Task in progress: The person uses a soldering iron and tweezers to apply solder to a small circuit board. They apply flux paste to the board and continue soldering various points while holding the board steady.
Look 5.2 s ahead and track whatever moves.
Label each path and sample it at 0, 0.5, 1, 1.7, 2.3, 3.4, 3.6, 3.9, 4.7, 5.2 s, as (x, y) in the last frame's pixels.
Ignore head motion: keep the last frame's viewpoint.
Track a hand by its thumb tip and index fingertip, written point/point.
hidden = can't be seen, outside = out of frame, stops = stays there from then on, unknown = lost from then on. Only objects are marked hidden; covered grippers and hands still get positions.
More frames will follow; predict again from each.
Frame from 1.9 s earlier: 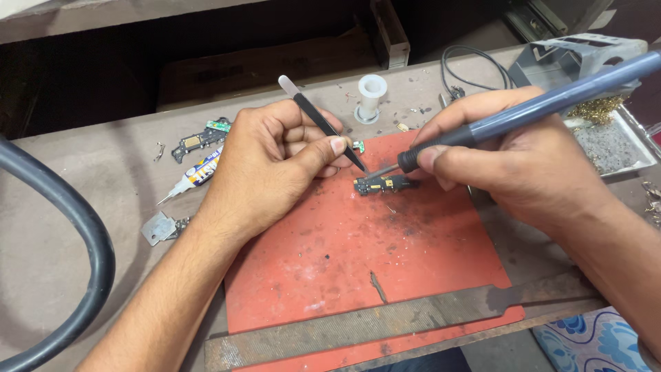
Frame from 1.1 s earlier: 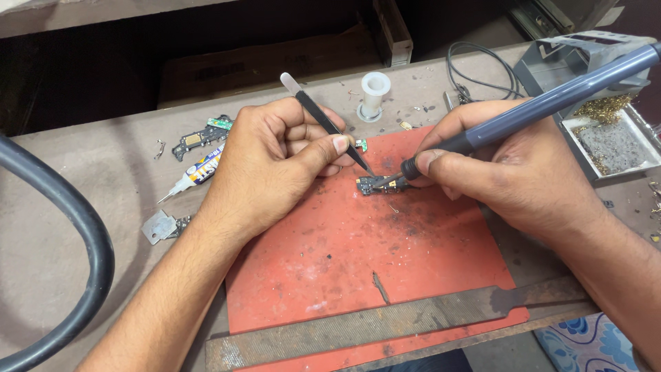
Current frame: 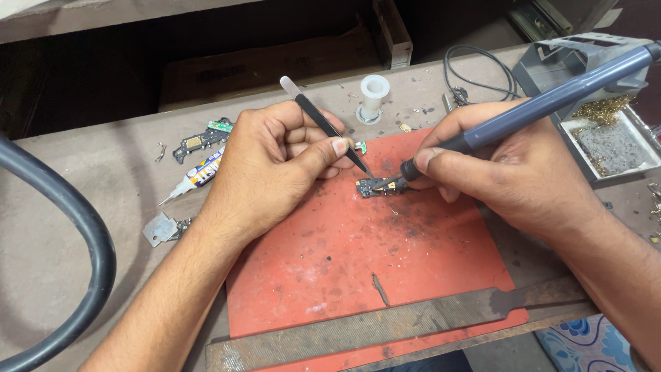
blue soldering iron: (514, 118) (514, 115) (513, 113) (513, 116) (514, 114) (536, 110) (572, 101) (564, 105) (547, 106) (551, 104)
black and silver tweezers: (325, 126) (325, 126) (327, 126) (326, 126) (326, 126) (335, 102) (348, 121) (363, 155) (369, 155) (369, 155)
flux paste syringe: (211, 166) (211, 166) (211, 166) (211, 166) (211, 166) (211, 166) (211, 166) (211, 166) (240, 139) (253, 68)
right hand: (425, 161)/(422, 162) (423, 160)/(421, 161) (424, 157)/(422, 161) (425, 160)/(422, 166) (424, 158)/(421, 164) (478, 124)/(462, 119) (528, 108)/(497, 110) (522, 112)/(492, 114) (497, 103)/(475, 115) (499, 102)/(476, 112)

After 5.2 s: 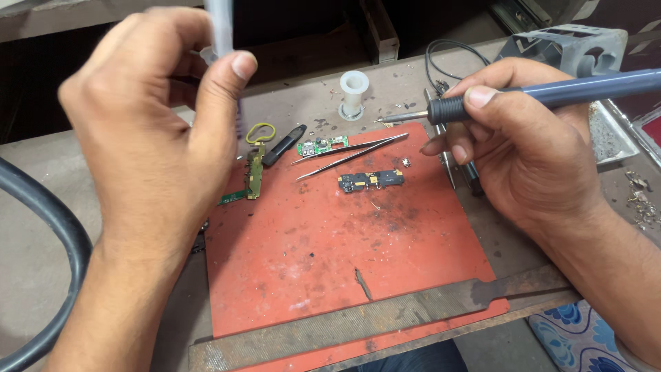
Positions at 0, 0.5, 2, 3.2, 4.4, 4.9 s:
blue soldering iron: (532, 97) (529, 97) (514, 118) stops
flux paste syringe: (223, 64) (251, 86) (309, 101) (310, 101) (301, 104) (300, 102)
left hand: (231, 60)/(217, 56) (254, 84)/outside (322, 120)/outside (318, 120)/outside (309, 120)/outside (307, 119)/outside
right hand: (481, 96)/(459, 106) (480, 95)/(457, 105) (426, 135)/(417, 141) stops

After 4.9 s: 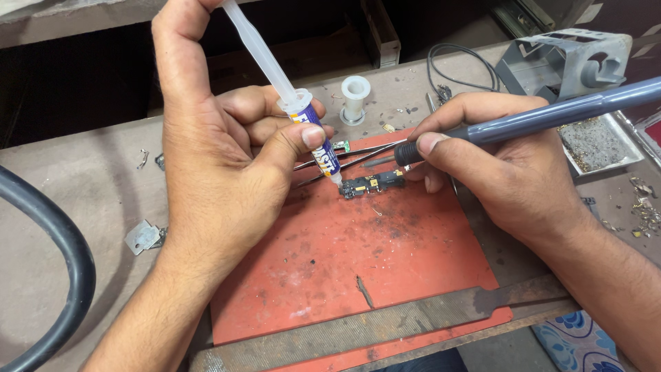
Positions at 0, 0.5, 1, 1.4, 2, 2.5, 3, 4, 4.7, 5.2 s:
blue soldering iron: (513, 125) (512, 126) (519, 121) (525, 120) (539, 116) (553, 114) (535, 124) (498, 141) (489, 149) (489, 147)
black and silver tweezers: (354, 157) (354, 157) (354, 157) (354, 157) (354, 157) (363, 150) (316, 71) (311, 120) stops
flux paste syringe: (299, 106) (296, 103) (277, 87) (223, 106) (223, 150) (189, 171) stops
left hand: (307, 122)/outside (306, 116)/outside (281, 114)/(159, 5) (216, 130)/(226, 74) (203, 132)/(219, 112) (324, 173)/(334, 154) (303, 113)/(309, 97) (329, 153)/(328, 144) stops
right hand: (428, 142)/(416, 146) (424, 144)/(414, 145) (433, 135)/(421, 142) (443, 123)/(432, 128) (468, 111)/(452, 114) (481, 105)/(467, 111) (452, 116)/(431, 112) (412, 164)/(408, 166) (399, 172)/(404, 178) (402, 170)/(402, 175)

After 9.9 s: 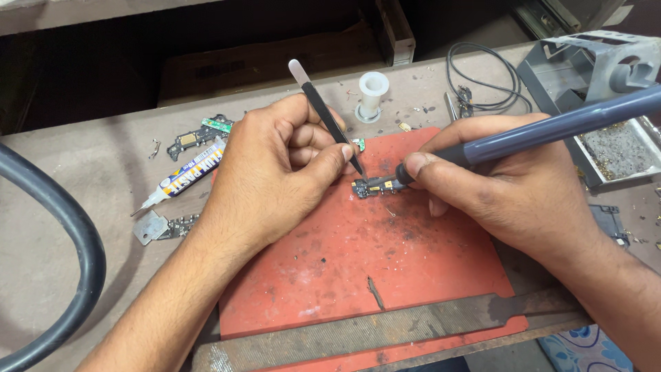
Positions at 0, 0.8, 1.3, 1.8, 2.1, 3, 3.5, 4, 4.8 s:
blue soldering iron: (512, 141) (511, 114) (509, 112) (509, 111) (510, 111) (509, 111) (507, 116) (509, 124) (512, 125)
right hand: (413, 163)/(417, 169) (422, 152)/(418, 161) (423, 151)/(419, 159) (422, 149)/(421, 159) (425, 146)/(421, 159) (420, 150)/(418, 160) (412, 156)/(411, 163) (418, 164)/(412, 165) (419, 164)/(414, 167)

